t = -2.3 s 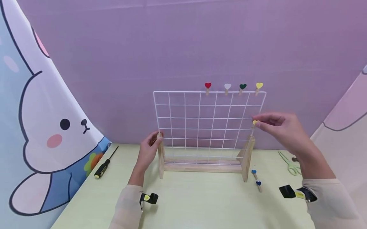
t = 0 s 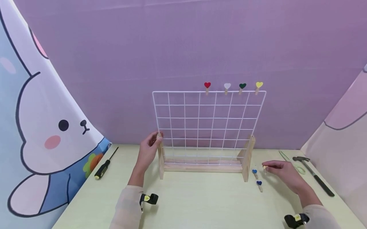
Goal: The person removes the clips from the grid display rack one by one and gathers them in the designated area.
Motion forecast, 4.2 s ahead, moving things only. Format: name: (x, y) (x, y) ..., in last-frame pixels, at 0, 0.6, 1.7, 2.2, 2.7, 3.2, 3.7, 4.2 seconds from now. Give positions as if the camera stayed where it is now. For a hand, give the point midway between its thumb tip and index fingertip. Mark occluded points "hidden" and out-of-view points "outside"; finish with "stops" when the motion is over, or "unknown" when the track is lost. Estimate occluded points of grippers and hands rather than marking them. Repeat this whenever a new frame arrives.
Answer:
right hand: (262, 166) (261, 170) (260, 170) (261, 169) (278, 143) (283, 109) (274, 85) (258, 74)

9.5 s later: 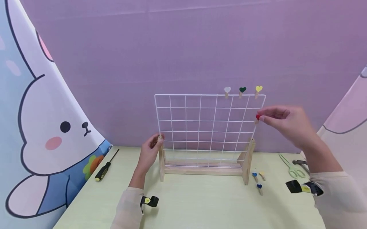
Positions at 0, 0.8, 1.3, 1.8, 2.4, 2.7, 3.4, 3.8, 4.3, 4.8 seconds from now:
red heart clothespin: (258, 119) (267, 161) (267, 181) (269, 189) stops
right hand: (258, 118) (267, 159) (266, 178) (267, 187) (265, 189) (265, 187) (265, 187) (276, 166) (284, 123) (273, 92)

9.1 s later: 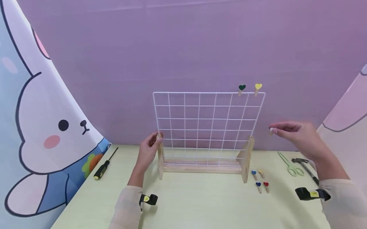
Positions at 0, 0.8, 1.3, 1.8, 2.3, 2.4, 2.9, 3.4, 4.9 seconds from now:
white heart clothespin: (271, 131) (270, 163) (271, 172) (270, 174) stops
right hand: (272, 129) (268, 160) (268, 170) (268, 174) (267, 173) (267, 173) (272, 166) (281, 127) (247, 82)

